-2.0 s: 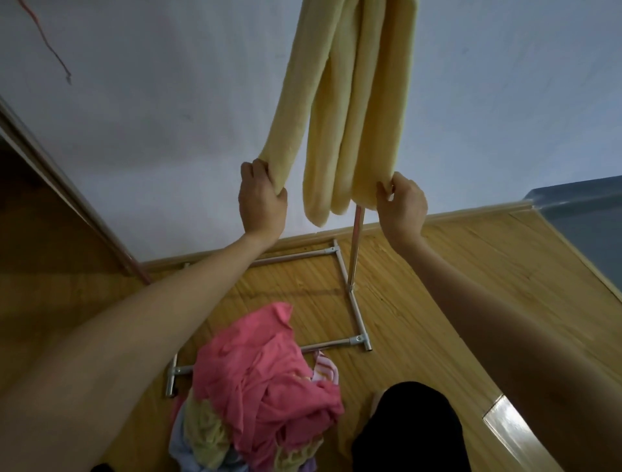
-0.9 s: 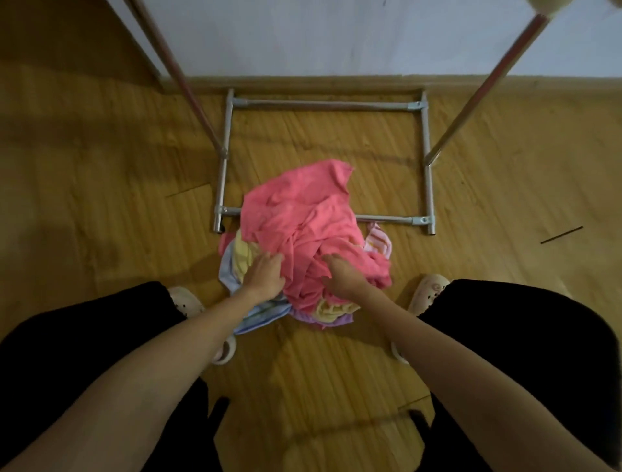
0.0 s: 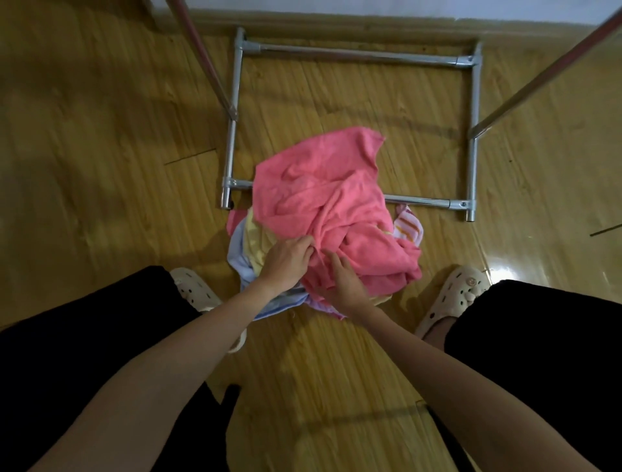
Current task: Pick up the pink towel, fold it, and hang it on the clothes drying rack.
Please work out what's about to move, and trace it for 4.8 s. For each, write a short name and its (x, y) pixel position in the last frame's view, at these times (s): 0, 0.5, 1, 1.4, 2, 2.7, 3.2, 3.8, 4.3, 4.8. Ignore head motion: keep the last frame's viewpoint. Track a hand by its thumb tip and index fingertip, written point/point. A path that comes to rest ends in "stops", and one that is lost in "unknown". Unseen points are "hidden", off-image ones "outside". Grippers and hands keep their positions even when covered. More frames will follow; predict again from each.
pink towel: (319, 197) (334, 207) (362, 267) (372, 295) (351, 284) (382, 327) (346, 344) (341, 346) hidden hidden
left hand: (310, 247)/(309, 253) (311, 233)/(310, 239) (314, 318)/(339, 307) outside unknown
right hand: (308, 283)/(321, 252) (364, 275)/(358, 281) (476, 313)/(436, 340) unknown

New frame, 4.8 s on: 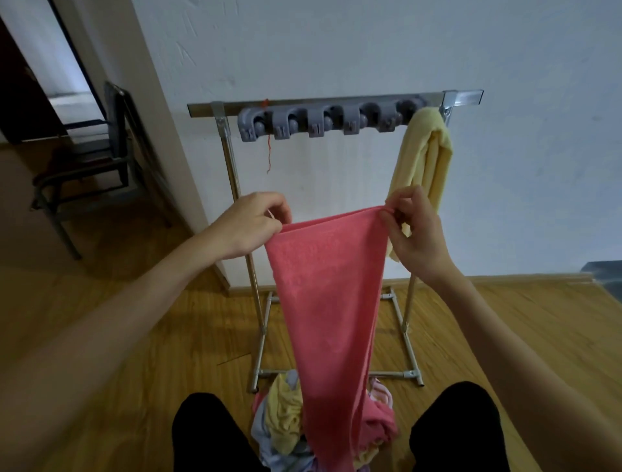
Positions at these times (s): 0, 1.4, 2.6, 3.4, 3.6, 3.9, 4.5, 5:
pink towel: (330, 326) (327, 340) (328, 324) (320, 325) (338, 332) (315, 354) (327, 347) (346, 346)
left hand: (281, 226)/(294, 225) (334, 266)/(331, 269) (348, 228)/(337, 229) (328, 365)/(325, 351) (332, 370)/(327, 367) (328, 333)/(311, 340) (349, 332)/(343, 335) (343, 336)/(329, 341)
right hand: (385, 214)/(388, 205) (351, 238)/(353, 233) (348, 248)/(351, 226) (335, 249)/(340, 240) (377, 260)/(386, 257) (387, 333)/(393, 326) (355, 347)/(336, 323) (371, 334)/(378, 327)

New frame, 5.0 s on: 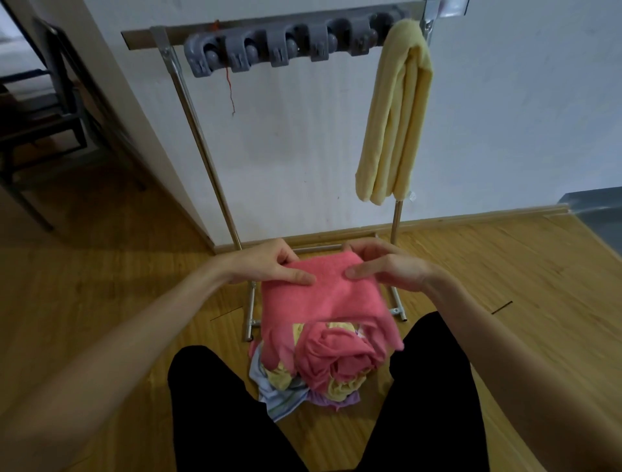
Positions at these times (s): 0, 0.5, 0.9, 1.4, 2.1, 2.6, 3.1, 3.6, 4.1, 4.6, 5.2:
pink towel: (321, 290) (321, 265) (325, 207) (341, 84) (361, 82) (361, 112) (361, 116) (364, 110) (357, 122) (357, 160) hidden
left hand: (317, 282)/(303, 287) (299, 245)/(285, 254) (294, 187)/(303, 183) (309, 82)/(324, 69) (330, 58)/(351, 16) (341, 83)/(362, 40) (341, 102)/(361, 56) (356, 164)/(337, 153) (331, 177)/(326, 177) (326, 233)/(326, 222) (303, 340)/(300, 339)
right hand: (345, 277)/(352, 269) (366, 260)/(341, 243) (377, 202)/(345, 203) (378, 79)/(356, 69) (383, 64)/(385, 22) (373, 107)/(374, 62) (378, 111)/(373, 77) (373, 138)/(371, 129) (358, 160)/(365, 145) (355, 198)/(355, 190) (340, 348)/(337, 335)

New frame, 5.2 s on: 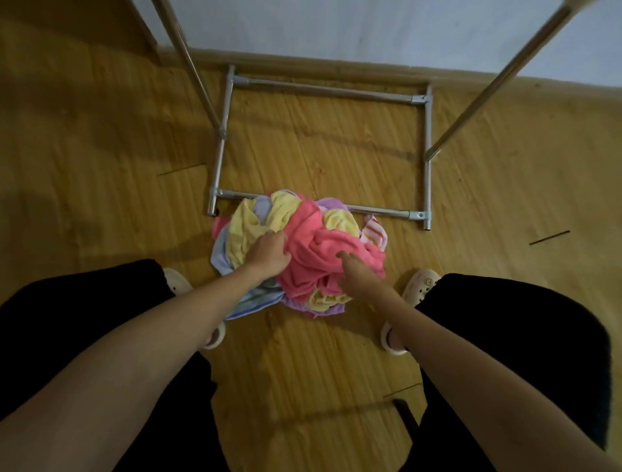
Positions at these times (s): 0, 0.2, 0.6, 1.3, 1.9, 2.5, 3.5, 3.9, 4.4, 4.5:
pink towel with white label: (323, 253) (323, 253) (322, 256) (323, 252) (341, 270) (388, 330) (342, 347) (281, 350) (246, 421) (253, 430)
left hand: (286, 251)/(283, 247) (295, 241)/(291, 242) (301, 236)/(297, 235) (291, 244)/(294, 241) (307, 261)/(306, 248) (369, 238)/(365, 224) (212, 288)/(245, 294) outside/(104, 286) unknown
right hand: (340, 274)/(339, 252) (334, 269)/(328, 245) (327, 225)/(328, 222) (319, 212)/(327, 215) (342, 249)/(359, 255) (390, 311)/(440, 347) unknown

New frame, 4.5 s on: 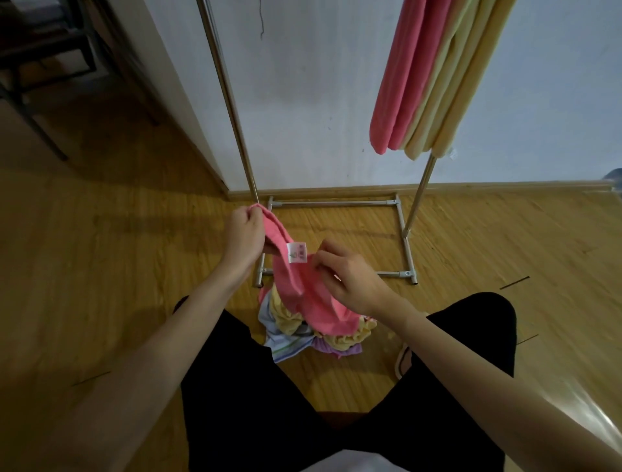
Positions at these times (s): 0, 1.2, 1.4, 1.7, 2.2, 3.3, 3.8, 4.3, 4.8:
pink towel with white label: (309, 284) (319, 275) (330, 255) (342, 228) (344, 205) (349, 200) (348, 211) (343, 223) (342, 213)
left hand: (257, 206)/(272, 221) (265, 250)/(256, 256) (270, 202)/(278, 200) (281, 140)/(296, 145) (283, 71)/(297, 79) (323, 157)/(353, 155) (341, 129)/(341, 130) (368, 73)/(353, 69) (364, 77)/(342, 77)
right hand: (320, 266)/(312, 267) (347, 240)/(355, 234) (376, 210)/(382, 206) (403, 159)/(404, 154) (419, 86)/(426, 74) (388, 73)/(366, 68) (393, 79)/(379, 69) (379, 62)/(372, 50) (379, 72)/(368, 60)

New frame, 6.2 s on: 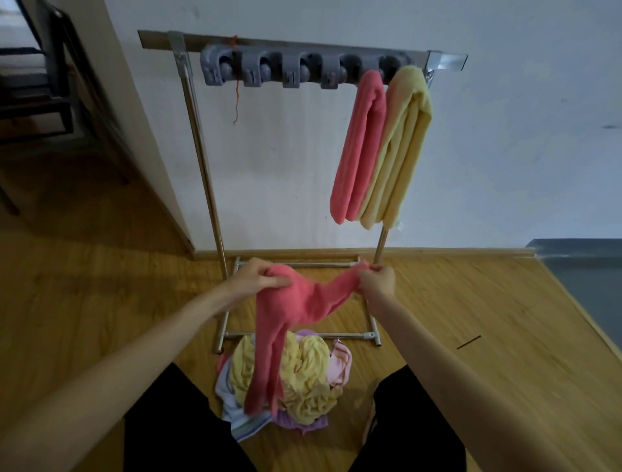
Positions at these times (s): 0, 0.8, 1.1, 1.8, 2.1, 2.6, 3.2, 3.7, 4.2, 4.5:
pink towel with white label: (287, 304) (294, 300) (316, 289) (330, 255) (351, 180) (383, 43) (378, 75) (375, 91) (371, 110) (372, 112)
left hand: (296, 285)/(294, 283) (300, 283)/(292, 285) (297, 282)/(283, 281) (303, 234)/(321, 228) (317, 192)/(338, 182) (340, 64)/(362, 39) (344, 95)/(364, 60) (343, 115)/(367, 78) (337, 176)/(331, 172) (320, 163)/(307, 169)
right hand: (359, 274)/(361, 273) (307, 289)/(303, 289) (351, 273)/(343, 273) (367, 264)/(346, 260) (391, 188)/(365, 181) (419, 62)/(401, 58) (385, 107)/(384, 65) (392, 134)/(382, 110) (391, 136)/(390, 99) (386, 145)/(399, 106)

